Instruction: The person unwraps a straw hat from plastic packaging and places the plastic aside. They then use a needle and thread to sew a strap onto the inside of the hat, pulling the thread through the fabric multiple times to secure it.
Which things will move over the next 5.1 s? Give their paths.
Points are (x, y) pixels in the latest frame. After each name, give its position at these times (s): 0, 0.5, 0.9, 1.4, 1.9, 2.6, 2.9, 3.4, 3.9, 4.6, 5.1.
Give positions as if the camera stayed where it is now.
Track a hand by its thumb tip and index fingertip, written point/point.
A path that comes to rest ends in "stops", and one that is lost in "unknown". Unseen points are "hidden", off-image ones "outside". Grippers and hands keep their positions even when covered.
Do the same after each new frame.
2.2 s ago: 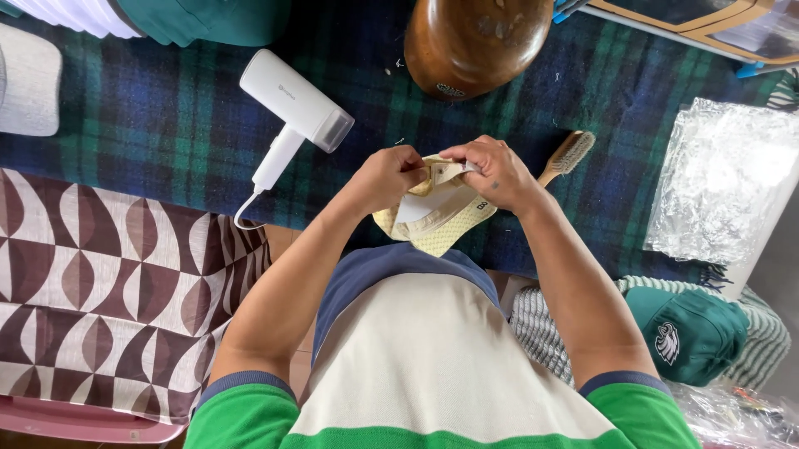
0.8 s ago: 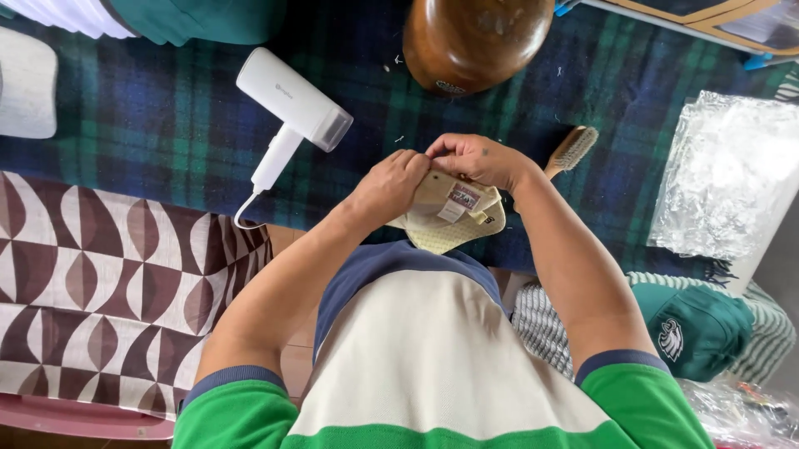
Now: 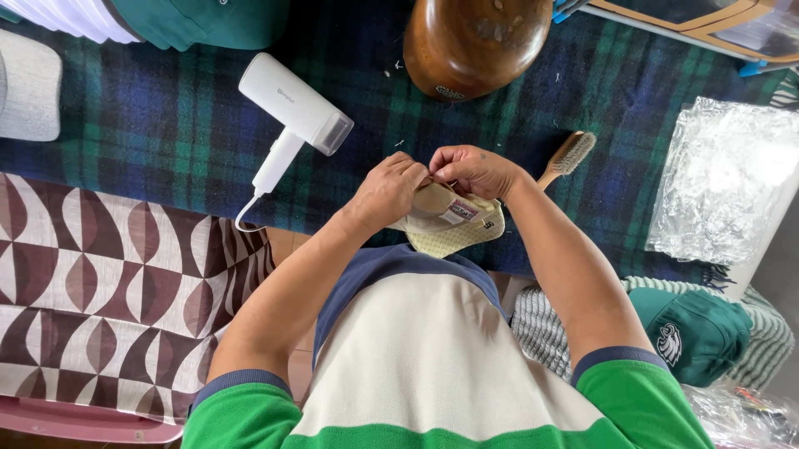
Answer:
pale yellow patterned cap: (447, 217) (448, 212) (446, 211) (445, 212) (441, 212) (438, 217) (436, 215) (432, 209) stops
left hand: (422, 175)/(420, 185) (407, 173)/(420, 175) (414, 173)/(421, 175) (413, 178)/(423, 173) (409, 181)/(418, 177) (415, 189)/(420, 184) (421, 193)/(420, 191) (416, 187)/(416, 185) (418, 181)/(420, 180) (423, 185)/(430, 183) (416, 181)/(421, 182)
right hand: (435, 179)/(431, 174) (436, 179)/(426, 173) (435, 172)/(423, 166) (436, 169)/(427, 165) (434, 184)/(425, 179) (429, 187)/(432, 184) (430, 191)/(433, 190) (435, 199)/(437, 190) (436, 193)/(435, 195) (439, 188)/(435, 187) (436, 189)/(443, 195)

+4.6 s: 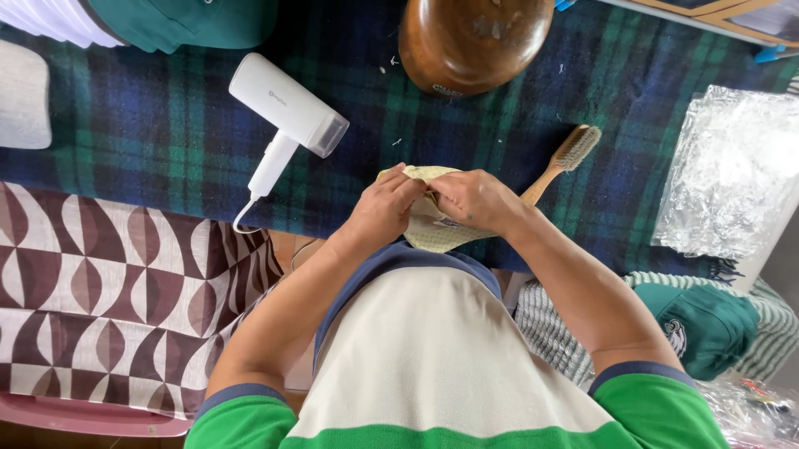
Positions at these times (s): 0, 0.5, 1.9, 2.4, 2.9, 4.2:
pale yellow patterned cap: (431, 215) (429, 216) (436, 200) (432, 197) (434, 194) (442, 181)
left hand: (420, 191)/(427, 189) (413, 188)/(418, 188) (437, 226)/(436, 201) (425, 212)/(425, 197) (427, 215)/(426, 204) (441, 208)/(439, 187)
right hand: (436, 195)/(432, 194) (433, 196)/(440, 201) (455, 207)/(456, 211) (438, 208)/(433, 194) (438, 212)/(439, 199) (450, 202)/(458, 202)

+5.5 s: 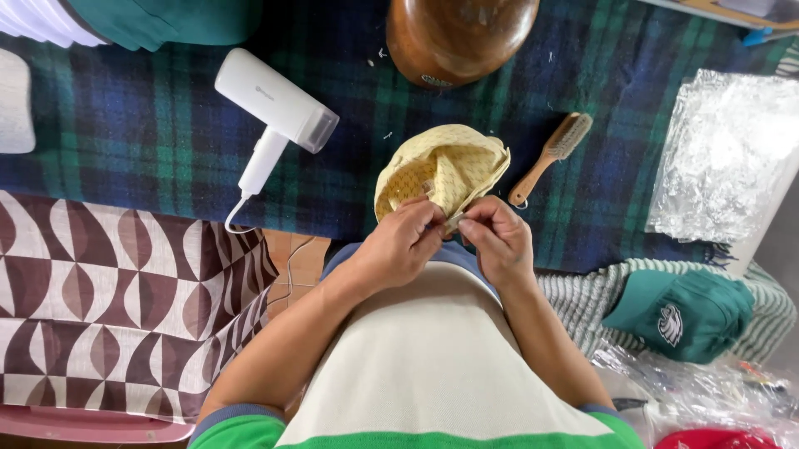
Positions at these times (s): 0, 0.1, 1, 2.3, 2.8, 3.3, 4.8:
pale yellow patterned cap: (439, 175) (441, 174) (440, 200) (500, 194) (507, 197) (515, 196) (474, 165)
left hand: (440, 230)/(441, 230) (441, 230)/(444, 233) (447, 255)/(431, 254) (473, 271)/(481, 250) (450, 257)/(474, 246) (457, 252)/(480, 243) (469, 240)/(470, 241)
right hand: (462, 220)/(466, 221) (461, 224)/(466, 223) (444, 252)/(460, 263) (473, 271)/(472, 270) (453, 307)/(449, 302) (461, 301)/(470, 294) (476, 248)/(479, 235)

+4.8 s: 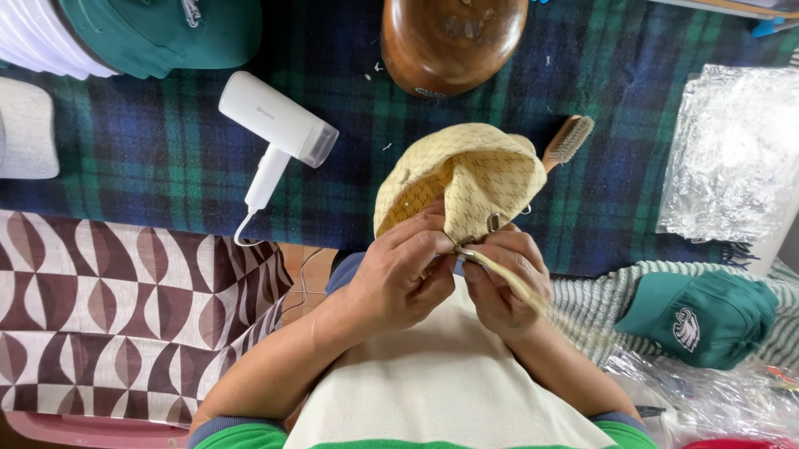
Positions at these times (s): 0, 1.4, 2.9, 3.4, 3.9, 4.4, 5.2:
pale yellow patterned cap: (459, 181) (466, 176) (474, 177) (442, 175) (445, 182) (439, 172) (501, 196)
left hand: (457, 255)/(457, 256) (446, 249)/(441, 253) (443, 243)/(442, 247) (450, 225)/(440, 228) (431, 232)/(428, 240) (452, 213)/(448, 209) (472, 260)/(484, 244)
right hand: (465, 262)/(468, 249) (478, 256)/(499, 256) (472, 247)/(507, 222) (460, 222)/(475, 221) (458, 227)/(475, 229) (461, 219)/(471, 217) (481, 286)/(481, 297)

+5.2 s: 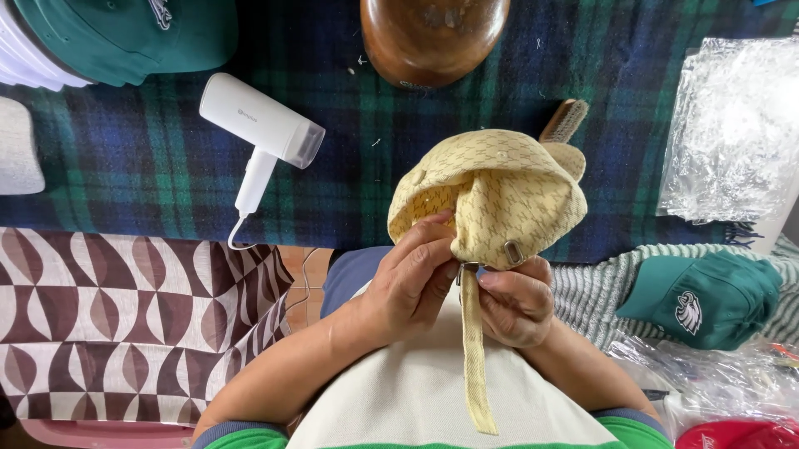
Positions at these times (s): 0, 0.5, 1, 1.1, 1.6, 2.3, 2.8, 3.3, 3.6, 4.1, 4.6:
pale yellow patterned cap: (487, 195) (483, 180) (439, 154) (436, 159) (442, 160) (433, 154) (451, 158) (461, 161) (447, 160) (416, 160) (408, 155)
left hand: (458, 264)/(470, 247) (453, 247)/(462, 239) (435, 220)/(434, 218) (435, 219)/(435, 219) (434, 213)/(427, 212) (424, 208)/(423, 208) (442, 242)/(448, 243) (445, 250)/(448, 259) (448, 244)/(451, 246) (432, 199)/(420, 203) (426, 187)/(418, 200)
right hand: (472, 287)/(472, 298) (461, 269)/(472, 283) (451, 214)/(463, 208) (448, 213)/(462, 210) (439, 215)/(453, 217) (444, 205)/(456, 204) (450, 296)/(447, 282) (448, 279)/(467, 284) (456, 255)/(472, 261) (444, 189)/(457, 176) (438, 187)/(452, 188)

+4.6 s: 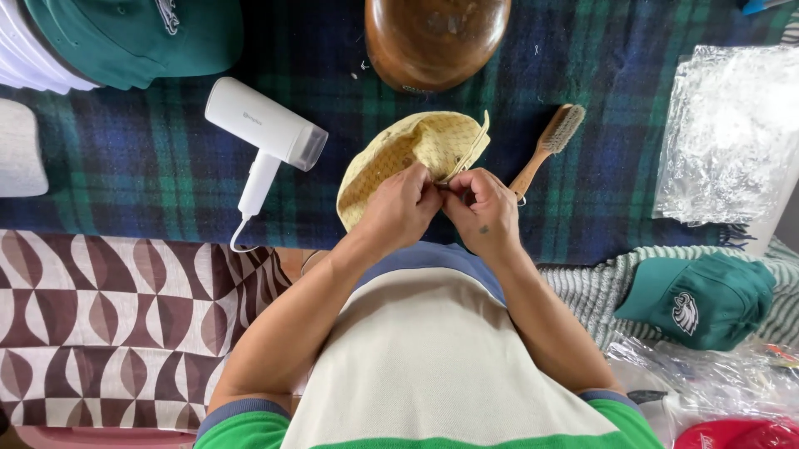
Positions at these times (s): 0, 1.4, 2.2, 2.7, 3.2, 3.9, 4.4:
pale yellow patterned cap: (412, 156) (432, 174) (442, 163) (477, 191) (493, 242) (468, 242) (483, 247)
left hand: (429, 187)/(422, 200) (440, 226)/(431, 219) (462, 268)/(477, 261) (477, 219)/(465, 225) (477, 236)/(453, 258) (476, 249)/(449, 267) (483, 253)/(457, 272)
right hand: (441, 187)/(455, 188) (451, 229)/(460, 224) (476, 231)/(467, 227) (511, 204)/(511, 195) (510, 211)/(527, 206) (519, 203)/(520, 215) (507, 218)/(514, 209)

